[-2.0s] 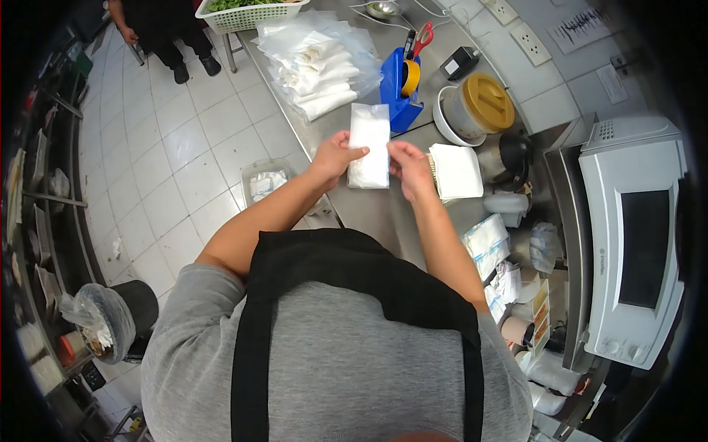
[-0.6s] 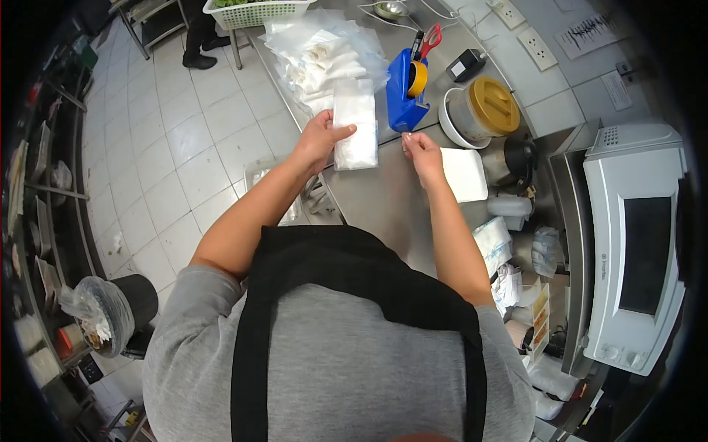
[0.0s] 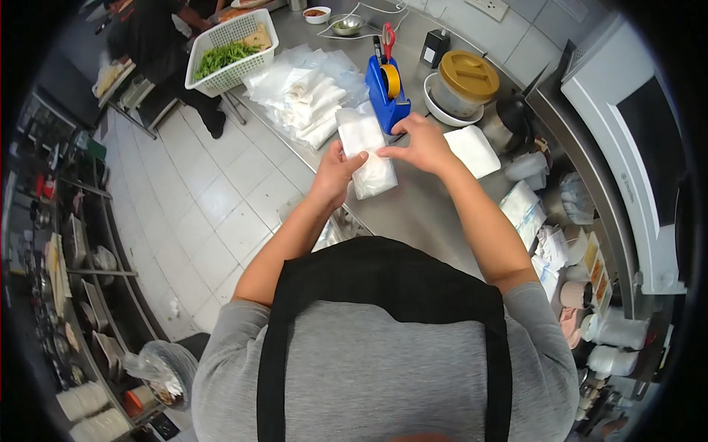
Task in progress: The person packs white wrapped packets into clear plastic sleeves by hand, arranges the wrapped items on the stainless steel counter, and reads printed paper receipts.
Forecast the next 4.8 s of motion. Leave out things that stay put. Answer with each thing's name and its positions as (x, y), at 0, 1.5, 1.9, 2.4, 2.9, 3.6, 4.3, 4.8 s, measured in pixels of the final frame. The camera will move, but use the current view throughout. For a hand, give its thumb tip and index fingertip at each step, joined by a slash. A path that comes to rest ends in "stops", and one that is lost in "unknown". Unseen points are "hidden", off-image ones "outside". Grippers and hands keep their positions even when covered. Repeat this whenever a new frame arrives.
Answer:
white napkin packet in clear plastic sleeve: (366, 152) (493, 195) stops
white napkin packet in clear plastic sleeve: hidden (303, 82) (293, 80) (390, 159) (392, 156) (388, 175) (383, 172) (382, 171)
left hand: (367, 153)/(361, 140) (310, 101)/(303, 82) (300, 85)/(295, 86) (363, 180)/(383, 163) (371, 185)/(374, 176) (337, 192)/(339, 187) (329, 163)/(324, 161) (354, 159)/(351, 155)
right hand: (385, 144)/(400, 140) (520, 204)/(514, 187) (484, 191)/(481, 179) (420, 169)/(427, 157) (395, 200)/(399, 188) (419, 203)/(421, 198) (419, 163)/(429, 161) (418, 163)/(429, 160)

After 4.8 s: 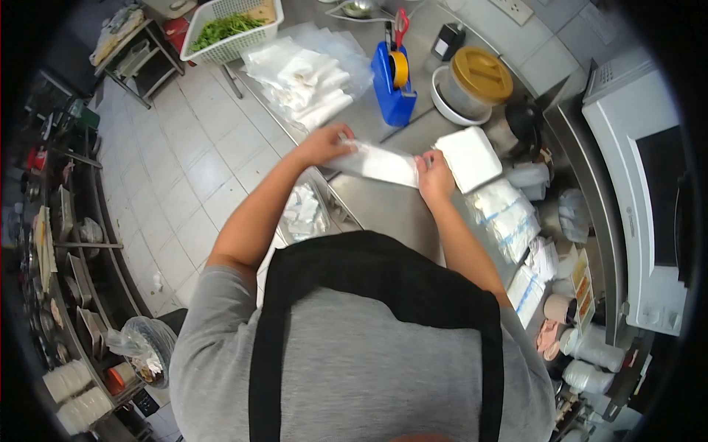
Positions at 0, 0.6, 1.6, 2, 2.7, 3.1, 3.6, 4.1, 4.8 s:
white napkin packet in clear plastic sleeve: (378, 164) (341, 159) (351, 169) (393, 163) (397, 172) (397, 173) (396, 173) (394, 165) (393, 161)
left hand: (351, 148)/(348, 144) (308, 143)/(306, 147) (334, 160)/(332, 150) (386, 194)/(384, 180) (375, 207)/(386, 202) (380, 217)/(400, 201) (388, 221)/(396, 207) (391, 206)/(392, 195) (394, 181)/(385, 185)
right hand: (417, 158)/(429, 156) (388, 166)/(397, 145) (363, 175)/(351, 151) (403, 199)/(400, 183) (429, 208)/(417, 202) (423, 211)/(419, 204) (426, 211)/(421, 208) (423, 197)/(423, 186) (408, 170)/(412, 177)

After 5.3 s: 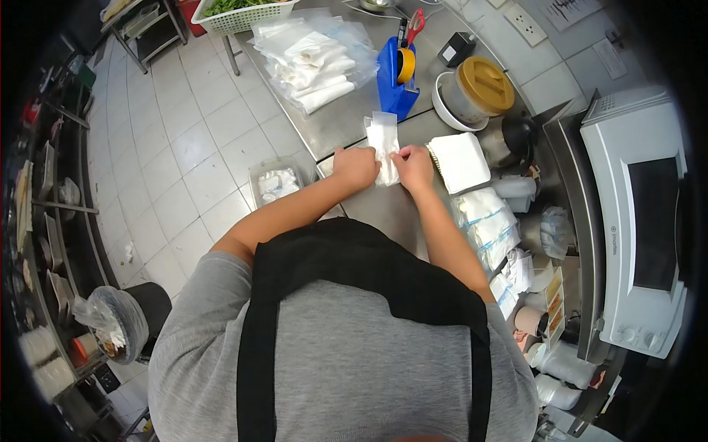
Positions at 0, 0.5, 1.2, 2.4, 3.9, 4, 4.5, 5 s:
white napkin packet in clear plastic sleeve: (383, 149) (382, 142) (375, 140) (349, 116) (346, 121) (345, 121) (344, 124) (352, 122)
left hand: (377, 164)/(367, 163) (370, 153)/(359, 141) (371, 144)/(365, 123) (342, 118)/(341, 109) (341, 123)/(336, 114) (340, 123)/(336, 113) (337, 126)/(335, 115) (347, 122)/(342, 112)
right hand: (391, 155)/(403, 152) (382, 151)/(393, 144) (381, 144)/(392, 127) (420, 99)/(414, 103) (422, 102)/(412, 106) (423, 102)/(413, 105) (412, 123)/(411, 125) (380, 140)/(393, 139)

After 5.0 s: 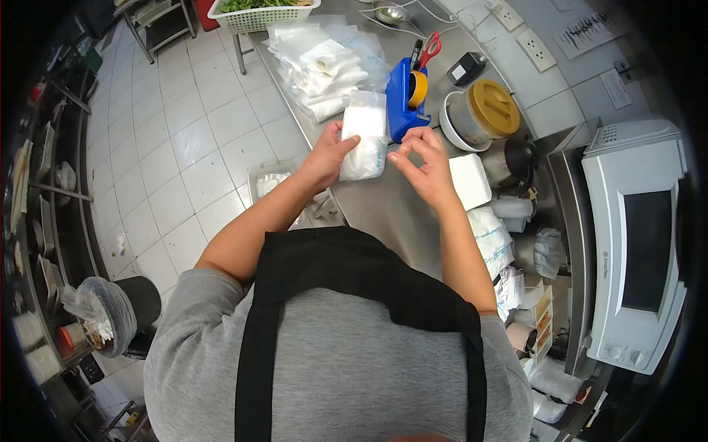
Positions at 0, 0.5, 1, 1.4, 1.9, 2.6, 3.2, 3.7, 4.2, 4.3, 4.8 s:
white napkin packet in clear plastic sleeve: (364, 136) (369, 141) (378, 140) (375, 158) (483, 221) (478, 225) stops
white napkin packet in clear plastic sleeve: hidden hidden hidden hidden hidden (332, 55) (331, 52) (395, 199) (405, 188) stops
left hand: (359, 136)/(355, 125) (359, 144)/(355, 133) (369, 143)/(365, 132) (376, 143)/(375, 131) (360, 147)/(362, 146) (334, 79)/(332, 64) (340, 71)/(347, 62) (345, 201)/(367, 184) (372, 214)/(394, 202) (373, 209)/(395, 194) (392, 194)/(404, 175)
right hand: (392, 157)/(404, 157) (397, 148)/(416, 151) (391, 152)/(393, 148) (387, 168)/(393, 168) (499, 226)/(502, 225) (472, 220)/(488, 210) (424, 222)/(427, 213) (423, 224)/(438, 211) (429, 328)/(446, 320) stops

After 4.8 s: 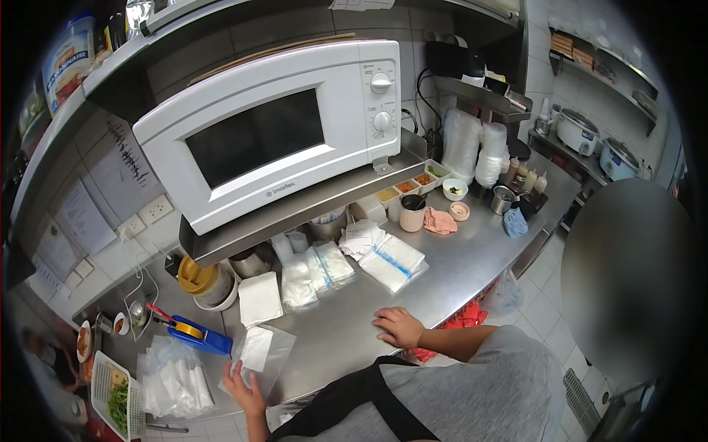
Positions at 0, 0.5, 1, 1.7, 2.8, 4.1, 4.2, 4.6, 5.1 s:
printed paper receipts: (462, 44) (462, 44) (462, 44) (460, 33) (439, 234) (391, 238) (392, 237) (395, 244) (394, 250)
left hand: (252, 375)/(239, 364) (355, 343)/(342, 331) (385, 317)/(366, 310) (389, 314)/(369, 309) (385, 226)/(428, 216) (392, 234)/(392, 229) (395, 234)/(394, 228) (377, 240)/(374, 234) (376, 239)/(373, 224)
right hand: (381, 337)/(376, 324) (423, 270)/(411, 262) (480, 37)/(480, 35) (465, 32)/(472, 22) (465, 225)/(439, 222) (420, 232)/(412, 218) (420, 240)/(417, 232) (423, 242)/(424, 237) (438, 270)/(430, 245)

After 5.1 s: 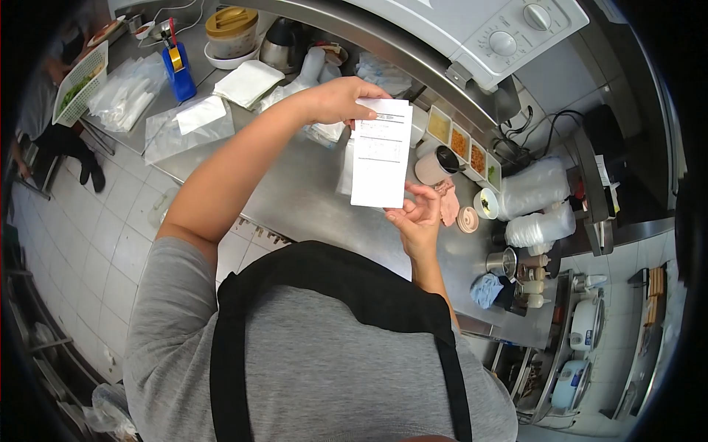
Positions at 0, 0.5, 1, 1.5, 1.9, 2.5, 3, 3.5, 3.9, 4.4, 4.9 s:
printed paper receipts: (381, 152) (378, 157) (373, 158) (373, 161) (372, 162) (373, 163) (373, 164) (373, 164) (373, 165) (373, 165) (384, 184)
left hand: (375, 116)/(390, 106) (374, 125)/(392, 114) (369, 125)/(390, 117) (366, 134)/(388, 121) (364, 136)/(387, 123) (363, 137)/(386, 124) (363, 136)/(385, 125) (362, 136)/(384, 126) (361, 136)/(383, 127) (362, 136)/(384, 127) (361, 159)/(365, 152)
right hand: (388, 215)/(412, 187) (386, 213)/(399, 190) (382, 214)/(385, 194) (384, 213)/(386, 193) (385, 212)/(388, 195) (384, 213)/(387, 196) (385, 212)/(388, 195) (384, 213)/(388, 196) (385, 213)/(388, 196) (385, 211)/(389, 195) (401, 199)/(408, 188)

